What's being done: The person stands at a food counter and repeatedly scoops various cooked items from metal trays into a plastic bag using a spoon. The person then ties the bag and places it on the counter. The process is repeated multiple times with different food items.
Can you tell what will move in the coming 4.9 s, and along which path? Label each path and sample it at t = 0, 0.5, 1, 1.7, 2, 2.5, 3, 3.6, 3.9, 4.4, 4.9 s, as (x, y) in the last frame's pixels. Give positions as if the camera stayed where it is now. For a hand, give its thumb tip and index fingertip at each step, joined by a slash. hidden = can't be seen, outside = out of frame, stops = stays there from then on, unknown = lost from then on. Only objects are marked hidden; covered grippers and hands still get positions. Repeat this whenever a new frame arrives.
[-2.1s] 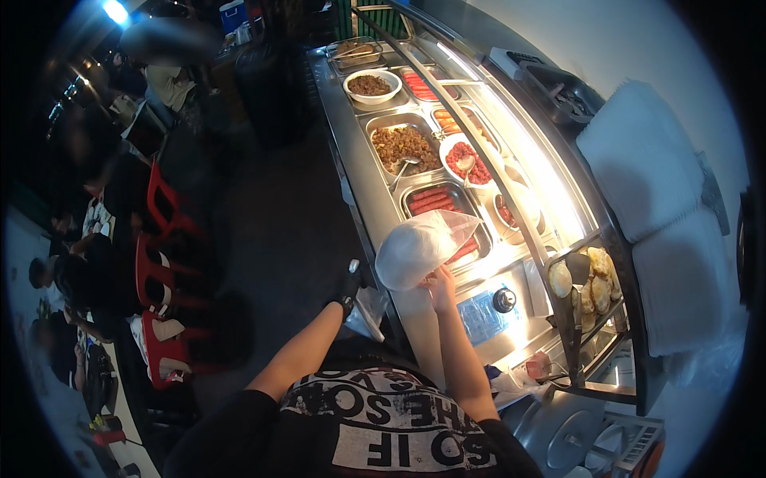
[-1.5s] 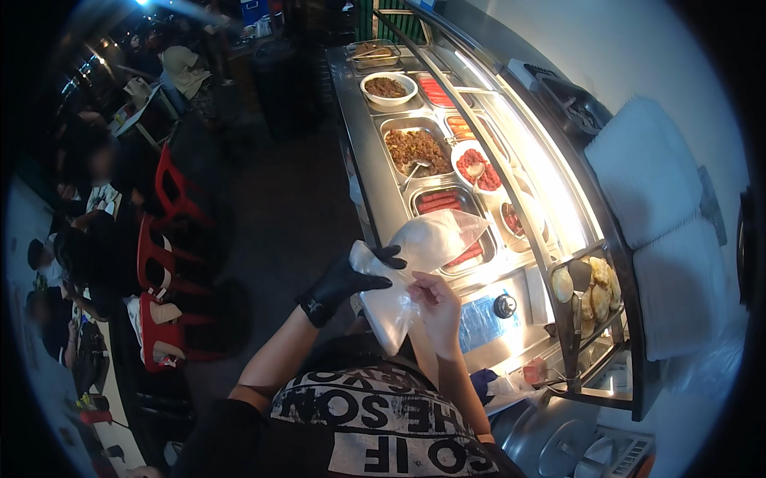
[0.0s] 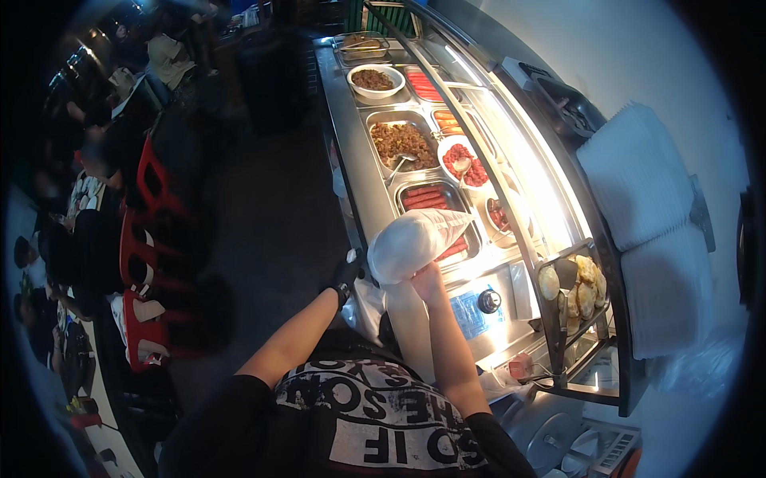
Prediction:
bundle of clear plastic bags: (363, 305) (359, 303) (371, 311) (382, 303) (377, 298) (353, 302) (366, 317) (380, 322) (387, 316) (366, 299) (361, 302)
clear plastic bag: (413, 243) (421, 236) (421, 236) (425, 263) (432, 234) (416, 242) (418, 242) (418, 242) (420, 251) (415, 241) (412, 239)
left hand: (362, 254)/(365, 258) (372, 272)/(381, 252) (376, 271)/(378, 255) (358, 228)/(380, 236) (390, 243)/(396, 228) (368, 260)/(367, 251) (382, 270)/(387, 255) (391, 274)/(392, 274) (371, 229)/(393, 247) (385, 239)/(395, 245) (370, 252)/(371, 255)
right hand: (423, 254)/(413, 249) (383, 291)/(392, 266) (397, 285)/(397, 267) (477, 248)/(476, 228) (461, 221)/(445, 215) (434, 256)/(429, 254) (392, 289)/(397, 274) (410, 291)/(406, 286) (468, 256)/(463, 249) (456, 222)/(433, 219) (430, 253)/(421, 249)

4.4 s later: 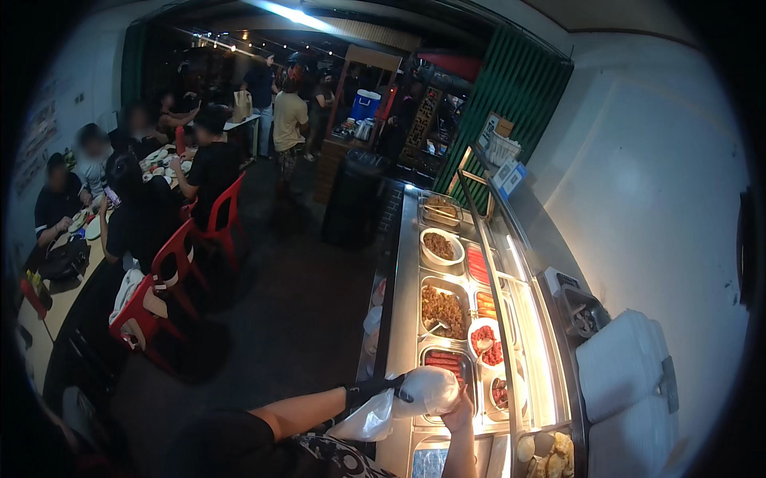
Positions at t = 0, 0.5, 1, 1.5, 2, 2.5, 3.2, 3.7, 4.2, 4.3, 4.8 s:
bundle of clear plastic bags: (366, 419) (353, 422) (379, 428) (386, 428) (389, 425) (372, 418) (375, 416) (383, 428) (391, 425) (382, 428) (375, 425)
left hand: (405, 380)/(410, 388) (381, 387)/(380, 389) (407, 402)/(410, 400) (404, 397)/(410, 394) (398, 371)/(404, 385) (403, 381)/(408, 380) (394, 385)/(397, 385) (399, 393)/(402, 388) (400, 357)/(412, 375) (396, 355)/(410, 370) (395, 380)/(401, 385)
right hand: (466, 386)/(449, 379) (432, 406)/(425, 400) (410, 417)/(416, 406) (414, 416)/(415, 407) (462, 417)/(458, 407) (457, 392)/(443, 384) (400, 407)/(414, 392) (410, 409)/(414, 397) (466, 410)/(465, 394) (475, 400)/(473, 381) (437, 394)/(423, 389)

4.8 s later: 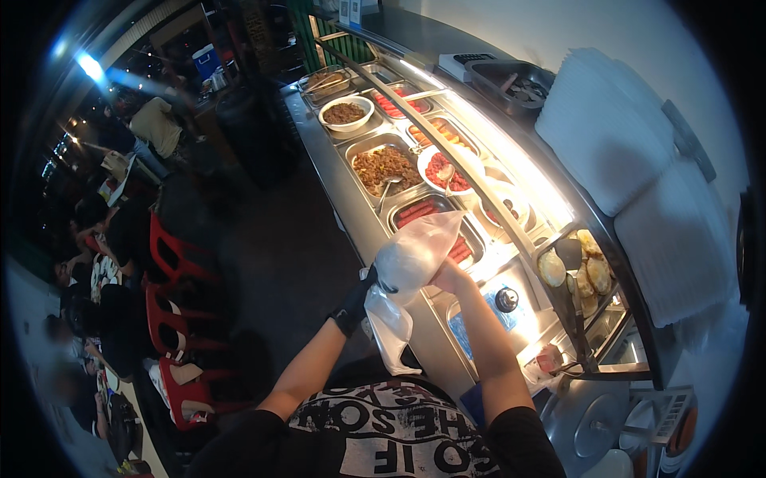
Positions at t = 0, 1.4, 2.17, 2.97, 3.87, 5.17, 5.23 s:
bundle of clear plastic bags: (389, 326) (383, 341) (392, 329) (344, 316) (378, 349) (402, 305) (403, 304)
clear plastic bag: (415, 253) (405, 261) (416, 275) (405, 262) (405, 262) (422, 241) (423, 239)
left hand: (373, 272)/(385, 271) (369, 300)/(372, 289) (354, 256)/(382, 257) (330, 276)/(333, 272) (365, 289)/(372, 287) (384, 260)/(389, 262) (384, 261)/(389, 263)
right hand: (427, 255)/(413, 258) (399, 314)/(392, 297) (456, 235)/(439, 227) (447, 267)/(448, 263) (397, 291)/(393, 292) (387, 260)/(386, 253) (388, 260)/(388, 253)

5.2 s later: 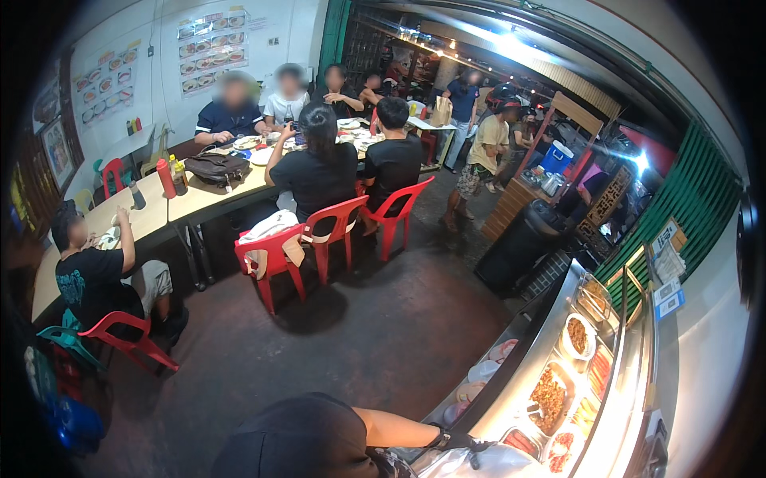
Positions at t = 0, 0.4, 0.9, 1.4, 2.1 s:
bundle of clear plastic bags: (440, 464) (435, 465) (418, 464) outside outside
left hand: (478, 438)/(475, 441) (471, 440)/(468, 440) (451, 454)/(450, 457) outside outside
right hand: (479, 441)/(482, 436) (478, 450)/(481, 446) outside outside outside

